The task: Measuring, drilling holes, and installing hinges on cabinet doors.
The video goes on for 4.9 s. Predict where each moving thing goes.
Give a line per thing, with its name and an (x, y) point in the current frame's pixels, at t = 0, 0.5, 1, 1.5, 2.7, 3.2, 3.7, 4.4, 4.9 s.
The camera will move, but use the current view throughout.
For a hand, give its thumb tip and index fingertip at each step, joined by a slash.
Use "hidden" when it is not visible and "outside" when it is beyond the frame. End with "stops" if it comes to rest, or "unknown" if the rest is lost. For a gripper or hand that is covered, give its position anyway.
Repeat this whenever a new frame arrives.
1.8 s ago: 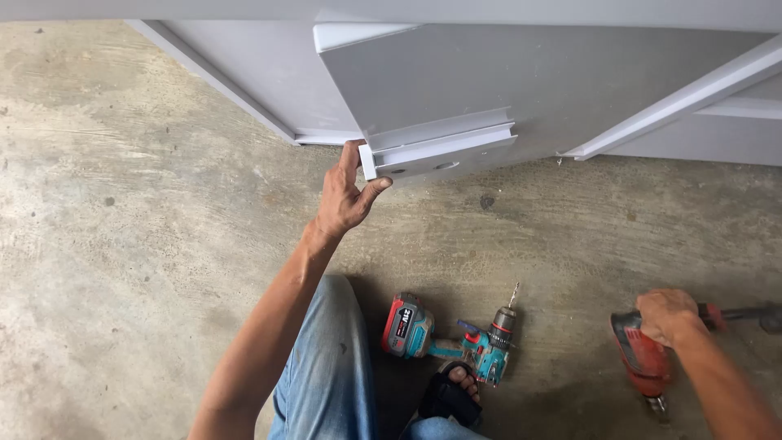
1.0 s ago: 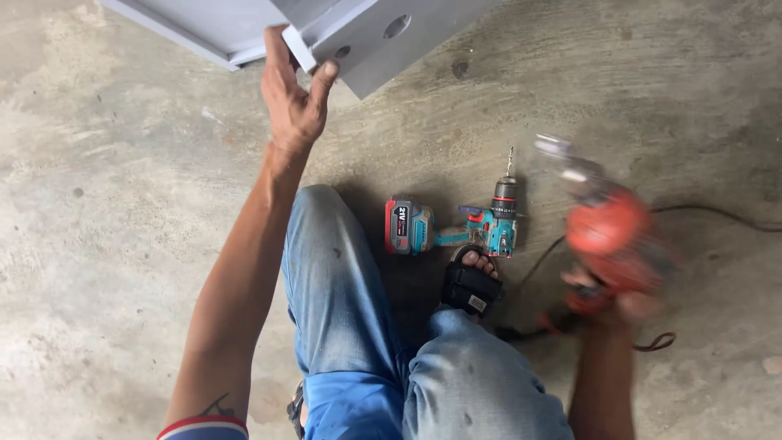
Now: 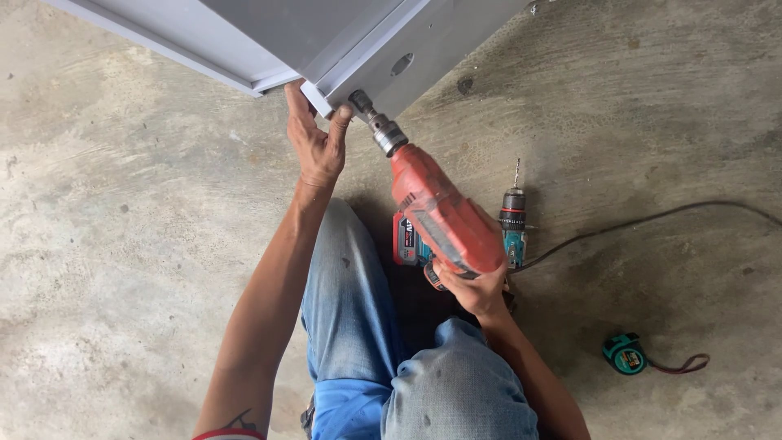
red corded drill: (440, 208) (432, 206) (425, 204) (416, 210) (411, 208) (421, 208) (417, 205) (415, 209) (471, 252)
light grey cabinet door: (360, 22) (338, 22) (338, 25) (336, 30) (333, 39) (342, 40) (345, 43) (376, 37) (410, 24)
left hand: (352, 107)/(316, 75) (342, 110)/(307, 75) (347, 115)/(307, 78) (347, 114)/(306, 77) (343, 117)/(294, 76) (347, 115)/(305, 81) (344, 114)/(306, 80) (354, 114)/(324, 91) (337, 100)/(305, 68)
right hand: (442, 263)/(469, 207) (434, 264)/(465, 205) (423, 260)/(453, 208) (414, 261)/(439, 222) (420, 261)/(446, 208) (415, 266)/(448, 211) (415, 259)/(448, 209) (414, 263)/(446, 221) (468, 302)/(476, 281)

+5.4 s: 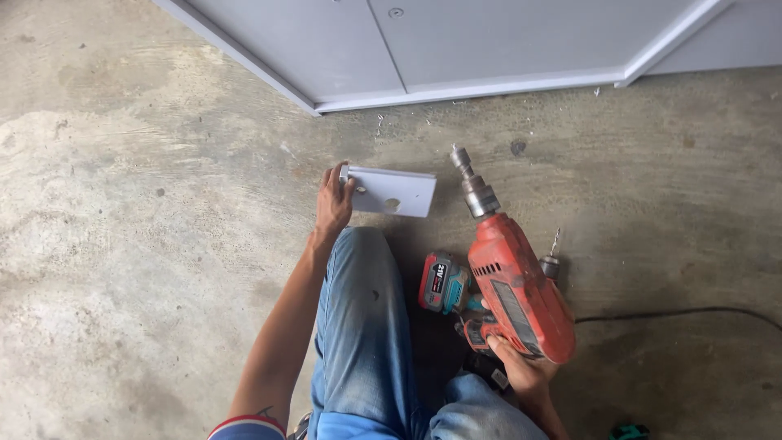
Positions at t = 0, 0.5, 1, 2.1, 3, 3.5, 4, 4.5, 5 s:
red corded drill: (513, 284) (406, 174) (384, 157) (392, 152) (383, 149) (375, 145) (378, 143) (381, 146) (385, 172)
white drilling jig with holes: (390, 192) (334, 193) stops
left hand: (352, 179)/(346, 162) (328, 160)/(317, 148) (370, 60)/(410, 73) (404, 62)/(384, 34) (400, 69)/(392, 25) (392, 69)/(400, 31) (394, 68)/(403, 35) (401, 67)/(411, 56) (397, 102)/(393, 48)
right hand: (492, 337)/(508, 303) (396, 231)/(430, 184) (378, 211)/(400, 160) (364, 201)/(399, 169) (363, 195)/(383, 160) (360, 195)/(389, 152) (366, 189)/(387, 146) (364, 187)/(390, 145) (372, 214)/(402, 182)

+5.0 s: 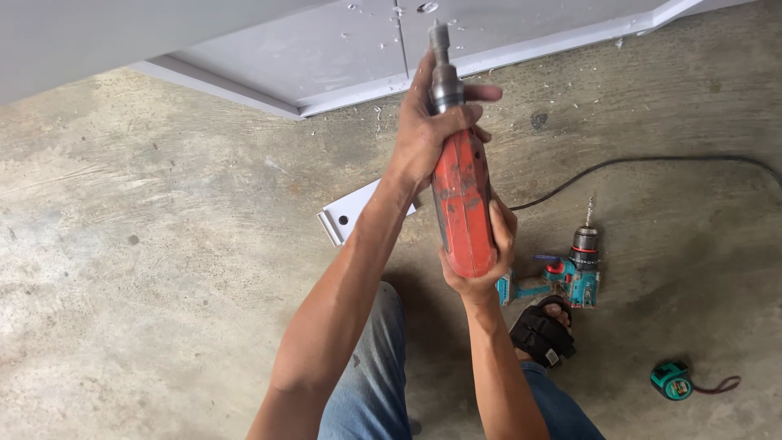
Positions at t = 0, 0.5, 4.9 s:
red corded drill: (463, 196) (529, 223) hidden
left hand: (472, 117)/(442, 46) (466, 137)/(476, 153) outside
right hand: (445, 239)/(494, 207) (566, 284)/(580, 199) unknown

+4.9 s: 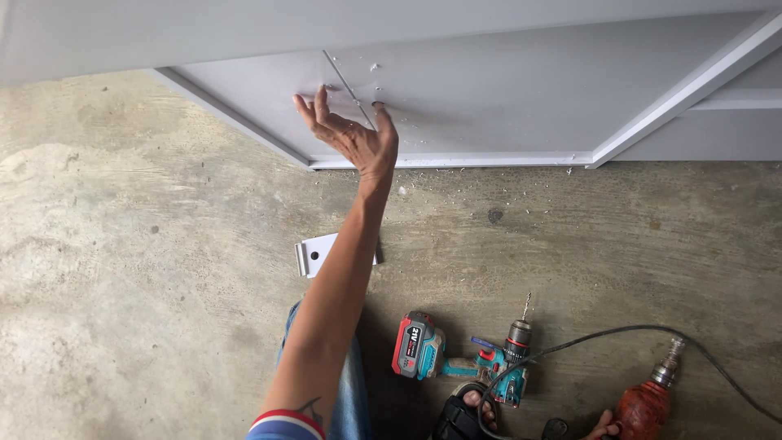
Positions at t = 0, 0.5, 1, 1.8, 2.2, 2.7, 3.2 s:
red corded drill: hidden hidden (645, 436) outside outside outside hidden
light grey cabinet door: (525, 92) (539, 90) (519, 168) (688, 289) (583, 234) (511, 119) (499, 119)
left hand: (378, 104)/(317, 90) (384, 109)/(324, 93) (417, 268)/(411, 266) (483, 418)/(507, 410) (430, 331)/(441, 295) (367, 228)/(373, 184) (302, 307)/(275, 294)

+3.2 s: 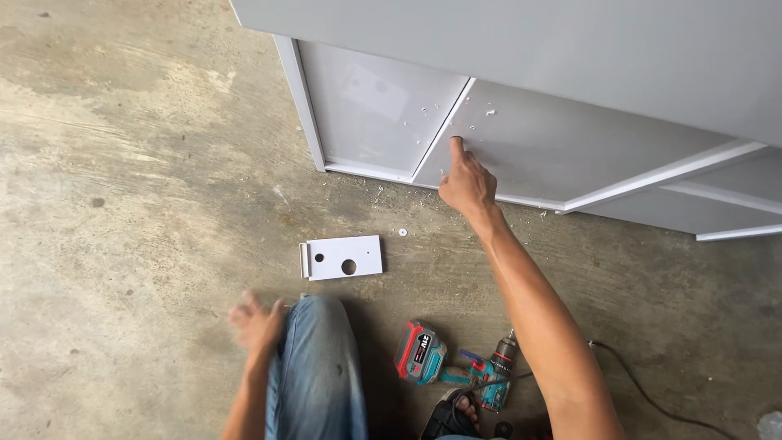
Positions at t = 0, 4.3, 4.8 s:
right hand: (452, 181)/(460, 136) outside outside

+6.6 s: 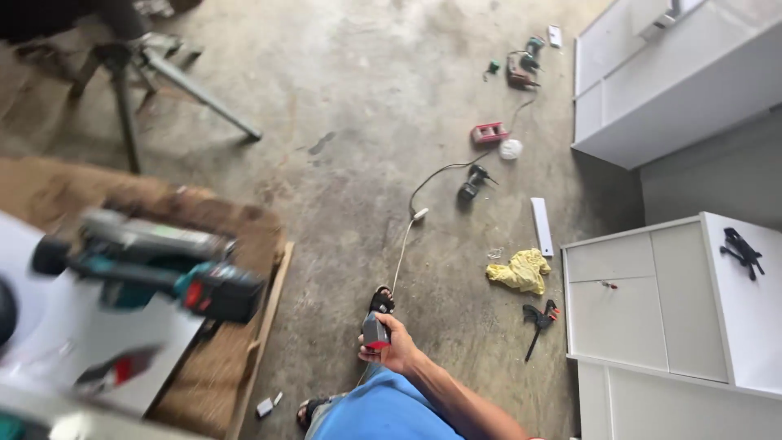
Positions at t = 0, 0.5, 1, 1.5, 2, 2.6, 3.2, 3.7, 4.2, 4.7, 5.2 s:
small grey and red box: (376, 331) (412, 280) (459, 200) (537, 67) outside outside outside outside (580, 11) (624, 8) (603, 52)
right hand: (377, 316)/(365, 328) (422, 268)/(405, 263) (472, 187)/(457, 185) (548, 75)/(514, 71) outside outside outside outside outside (622, 1)/(629, 17) (608, 53)/(609, 60)

